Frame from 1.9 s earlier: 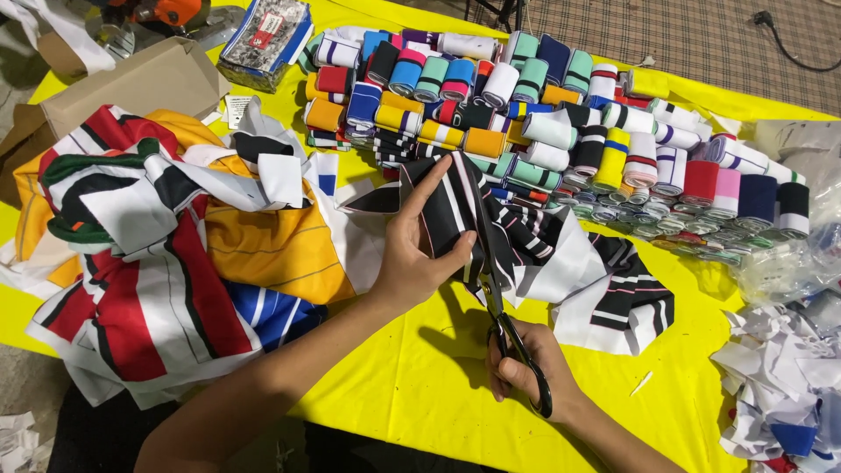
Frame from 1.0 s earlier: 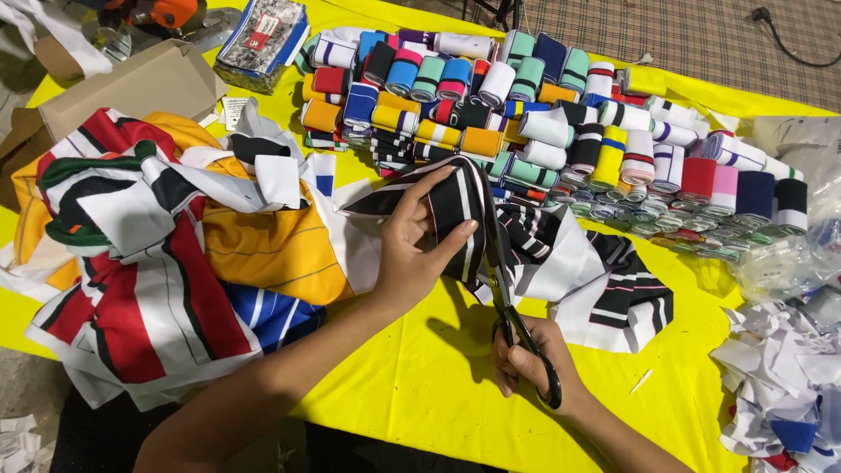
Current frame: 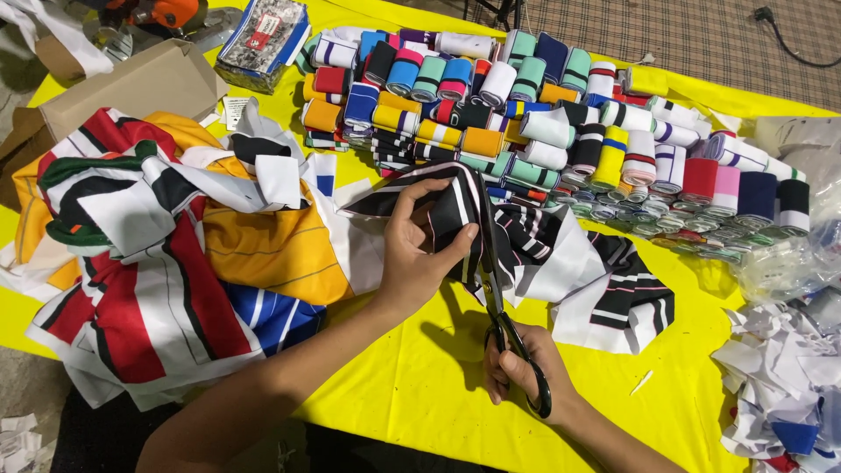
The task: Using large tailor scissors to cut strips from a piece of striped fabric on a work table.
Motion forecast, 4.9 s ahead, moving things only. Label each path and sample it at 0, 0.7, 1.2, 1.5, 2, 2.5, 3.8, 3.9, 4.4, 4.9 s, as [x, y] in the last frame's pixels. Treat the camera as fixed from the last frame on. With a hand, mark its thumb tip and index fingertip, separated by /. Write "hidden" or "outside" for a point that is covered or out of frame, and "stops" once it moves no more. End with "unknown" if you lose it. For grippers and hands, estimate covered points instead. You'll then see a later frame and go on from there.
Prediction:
left hand: [475, 233]/[448, 187] [475, 235]/[447, 189] [475, 236]/[449, 190] [474, 236]/[448, 190] [476, 237]/[450, 188] [475, 236]/[454, 185] [449, 212]/[436, 157] [441, 207]/[424, 149] [461, 216]/[442, 163] [469, 205]/[461, 167]
right hand: [498, 354]/[498, 374] [492, 352]/[495, 376] [488, 350]/[495, 379] [487, 348]/[497, 380] [499, 355]/[498, 373] [496, 351]/[496, 371] [505, 342]/[511, 373] [501, 346]/[510, 374] [504, 356]/[507, 380] [495, 339]/[489, 356]

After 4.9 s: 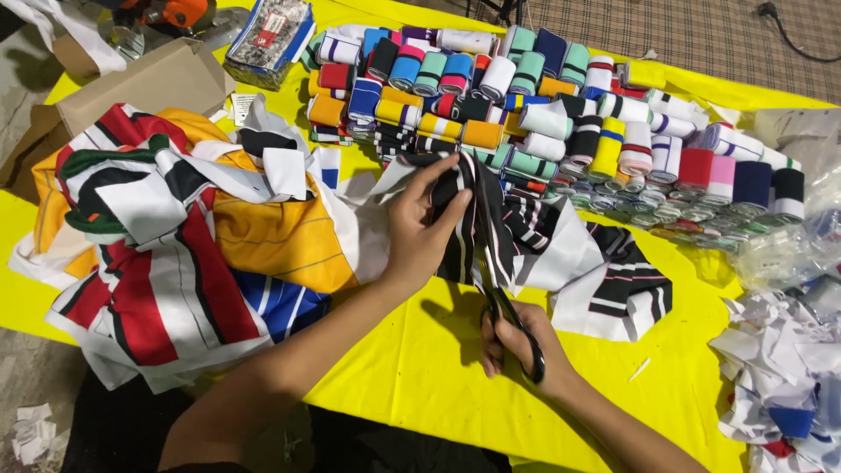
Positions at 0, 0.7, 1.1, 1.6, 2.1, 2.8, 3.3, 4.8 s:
left hand: [466, 195]/[459, 159] [476, 192]/[469, 144] [475, 209]/[470, 154] [476, 211]/[460, 140] stops

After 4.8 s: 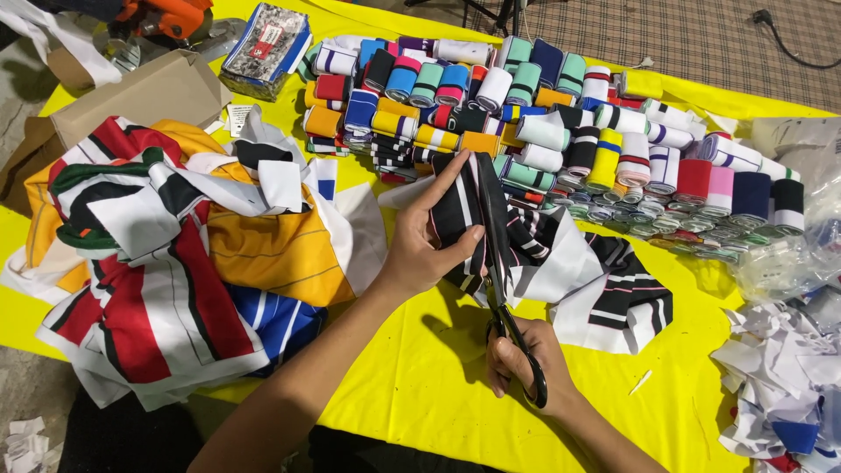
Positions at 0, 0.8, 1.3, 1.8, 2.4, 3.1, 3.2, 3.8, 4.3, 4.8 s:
left hand: [481, 231]/[466, 155] [483, 233]/[466, 153] [482, 232]/[468, 154] [483, 232]/[469, 153] [464, 203]/[462, 161] [470, 220]/[462, 158] [470, 223]/[462, 158] stops

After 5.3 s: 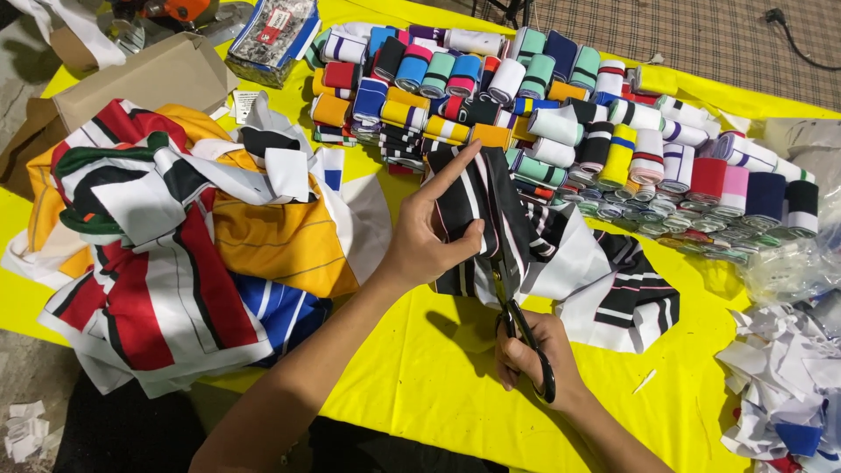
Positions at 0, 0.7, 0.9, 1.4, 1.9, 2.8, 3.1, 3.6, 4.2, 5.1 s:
left hand: [484, 226]/[478, 150] [483, 225]/[478, 148] [484, 227]/[477, 148] [483, 225]/[478, 148] [478, 207]/[478, 147] [483, 214]/[472, 141] [484, 216]/[474, 143] stops

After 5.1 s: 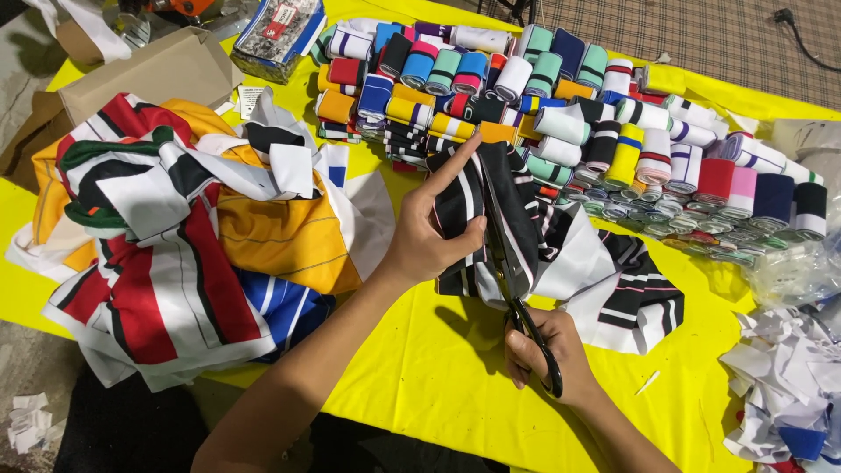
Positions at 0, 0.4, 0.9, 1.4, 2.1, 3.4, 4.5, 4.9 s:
left hand: [487, 220]/[480, 143] [491, 223]/[483, 143] [493, 224]/[484, 143] [492, 224]/[482, 144] [472, 192]/[460, 132] [490, 215]/[477, 139] [492, 223]/[483, 139] [492, 222]/[481, 139]

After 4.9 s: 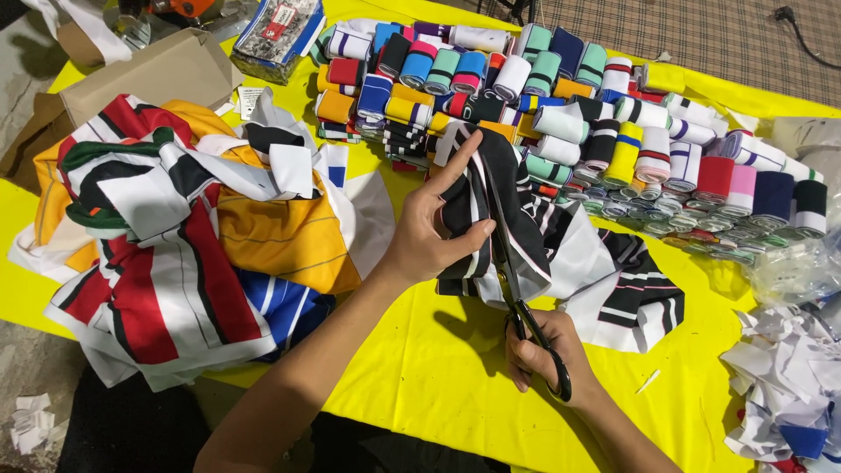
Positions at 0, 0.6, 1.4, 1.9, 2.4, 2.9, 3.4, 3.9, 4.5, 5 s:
left hand: [492, 221]/[480, 139] [492, 222]/[482, 138] [492, 221]/[482, 139] [471, 190]/[468, 144] [482, 212]/[478, 146] [483, 215]/[478, 145] [484, 215]/[479, 142] [486, 218]/[480, 143] [487, 223]/[480, 140] [479, 211]/[477, 138]

